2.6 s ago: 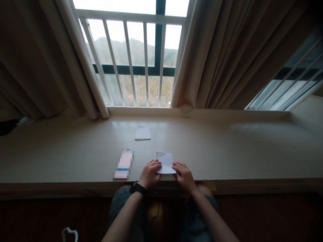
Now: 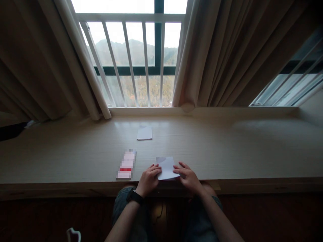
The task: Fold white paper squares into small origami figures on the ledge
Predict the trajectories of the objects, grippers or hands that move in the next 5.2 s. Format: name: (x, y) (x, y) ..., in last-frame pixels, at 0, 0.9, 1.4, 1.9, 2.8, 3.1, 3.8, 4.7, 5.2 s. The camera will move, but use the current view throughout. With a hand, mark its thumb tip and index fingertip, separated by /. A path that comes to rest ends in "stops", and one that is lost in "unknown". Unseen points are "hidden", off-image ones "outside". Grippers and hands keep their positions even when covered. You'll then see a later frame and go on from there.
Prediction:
white paper square: (167, 169) (167, 164) (166, 164) (166, 163) (168, 163) (168, 162) (169, 163) (168, 169) (170, 163)
left hand: (159, 177)/(165, 173) (160, 162)/(157, 164) (160, 161)/(158, 156) (159, 160)/(159, 158) (163, 159)/(163, 160) (162, 162)/(161, 157) (162, 163)/(160, 160) (160, 164)/(162, 163) (162, 160)/(160, 160)
right hand: (179, 176)/(173, 171) (174, 162)/(175, 166) (174, 162)/(176, 166) (175, 162)/(176, 165) (174, 161)/(174, 164) (175, 162)/(172, 157) (174, 166)/(171, 160) (176, 168)/(173, 167) (178, 164)/(175, 163)

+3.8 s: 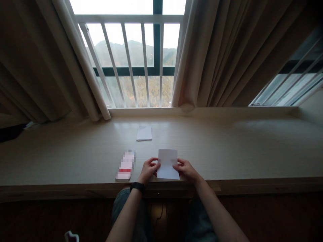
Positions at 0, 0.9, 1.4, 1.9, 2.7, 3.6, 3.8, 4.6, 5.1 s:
white paper square: (168, 164) (167, 170) (169, 164) (167, 164) (169, 171) (169, 172) (170, 172) (167, 170) (167, 169)
right hand: (174, 167)/(170, 161) (176, 169)/(172, 167) (178, 165)/(175, 164) (175, 171)/(172, 167) (165, 164)/(166, 157) (164, 165)/(165, 159) (165, 165)/(165, 159) (167, 159)/(167, 163) (167, 159)/(167, 162)

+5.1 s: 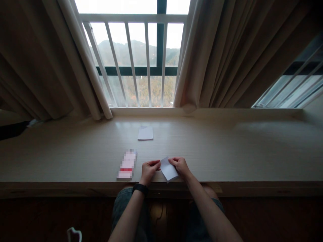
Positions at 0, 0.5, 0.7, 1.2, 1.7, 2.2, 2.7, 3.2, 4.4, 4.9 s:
left hand: (162, 163)/(161, 161) (160, 161)/(160, 159) (159, 161)/(159, 159) (159, 160)/(159, 159) (156, 159)/(157, 157) (163, 163)/(166, 159) stops
right hand: (168, 159)/(168, 162) (165, 167)/(164, 158) (165, 168)/(164, 158) (165, 169)/(164, 158) (167, 169)/(163, 160) (167, 169)/(163, 160) (171, 171)/(166, 163) (177, 177)/(170, 172) (176, 177)/(168, 169) (174, 168)/(172, 166)

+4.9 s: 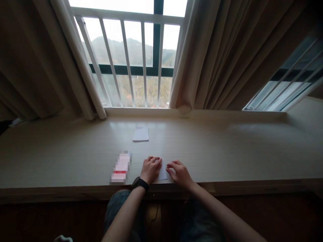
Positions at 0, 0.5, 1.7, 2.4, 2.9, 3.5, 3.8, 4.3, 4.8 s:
white paper square: (162, 171) (161, 171) (159, 167) (157, 168) (162, 167) (159, 165) (160, 171) (160, 164) (161, 171)
left hand: (160, 165)/(163, 160) (161, 165)/(162, 162) (154, 166)/(154, 162) (153, 160)/(153, 161) (161, 174)/(164, 167) (159, 162)/(154, 159) (155, 167)/(155, 162) (154, 164)/(154, 161) (159, 166)/(160, 165)
right hand: (169, 170)/(167, 167) (164, 158)/(167, 157) (163, 160)/(163, 161) (165, 178)/(161, 167) (166, 167)/(164, 164) (165, 166)/(166, 167) (165, 164)/(167, 165) (166, 163)/(166, 163) (166, 167)/(164, 163)

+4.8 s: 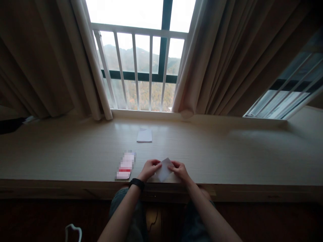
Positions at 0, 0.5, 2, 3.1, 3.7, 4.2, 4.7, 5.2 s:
white paper square: (164, 170) (164, 174) (163, 175) (163, 177) (163, 178) (163, 178) (163, 179) (163, 176)
left hand: (162, 164)/(163, 164) (162, 168)/(164, 168) (163, 165)/(162, 168) (163, 168)/(163, 170) (164, 168)/(163, 171) (164, 168)/(163, 172) (164, 170)/(163, 173) (164, 166)/(162, 169)
right hand: (168, 166)/(166, 163) (168, 170)/(163, 164) (169, 171)/(168, 172) (165, 173)/(165, 174) (165, 174)/(166, 174) (165, 173)/(166, 174) (164, 173)/(164, 175) (166, 170)/(168, 172)

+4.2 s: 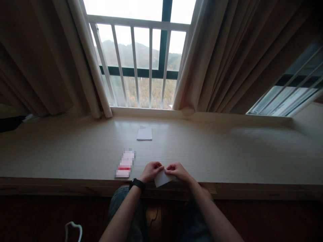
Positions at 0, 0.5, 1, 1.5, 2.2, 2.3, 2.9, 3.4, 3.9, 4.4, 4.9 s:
white paper square: (163, 176) (163, 178) (163, 174) (162, 165) (164, 168) (165, 166) (164, 169) (164, 167) (164, 167) (166, 168) (166, 169)
left hand: (164, 167)/(163, 170) (164, 168)/(162, 172) (164, 164)/(162, 167) (159, 156)/(159, 161) (161, 163)/(160, 166) (162, 165)/(159, 165) (159, 166)/(160, 165) (159, 163)/(160, 161) (161, 161)/(160, 160) (164, 165)/(163, 160) (164, 165)/(163, 160)
right hand: (165, 172)/(166, 173) (163, 172)/(164, 174) (166, 169)/(168, 171) (167, 165)/(167, 159) (167, 167)/(165, 165) (167, 165)/(165, 163) (170, 170)/(166, 168) (170, 168)/(167, 166) (168, 166)/(167, 164) (166, 165)/(166, 167) (165, 166)/(167, 170)

